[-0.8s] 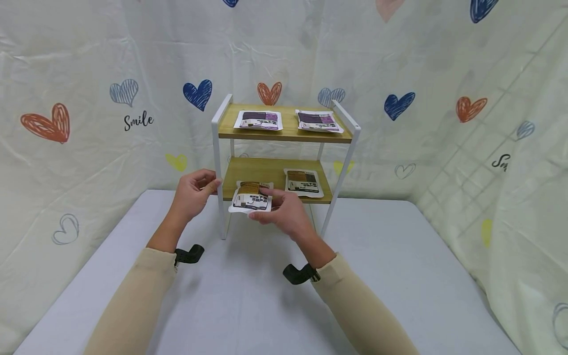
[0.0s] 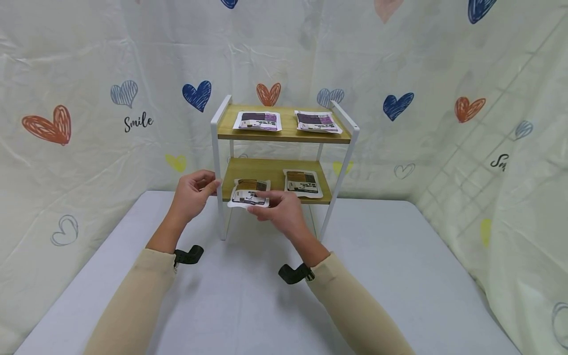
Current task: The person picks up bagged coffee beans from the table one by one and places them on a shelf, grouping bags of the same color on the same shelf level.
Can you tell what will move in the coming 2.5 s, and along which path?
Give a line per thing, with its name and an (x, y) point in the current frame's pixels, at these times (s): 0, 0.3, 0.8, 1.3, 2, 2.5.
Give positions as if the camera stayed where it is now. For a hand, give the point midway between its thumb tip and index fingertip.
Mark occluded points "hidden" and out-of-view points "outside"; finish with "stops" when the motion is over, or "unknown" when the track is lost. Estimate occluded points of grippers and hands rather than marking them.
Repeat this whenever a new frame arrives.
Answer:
brown and white coffee bag: (250, 193) (251, 191) (251, 188) (251, 185) stops

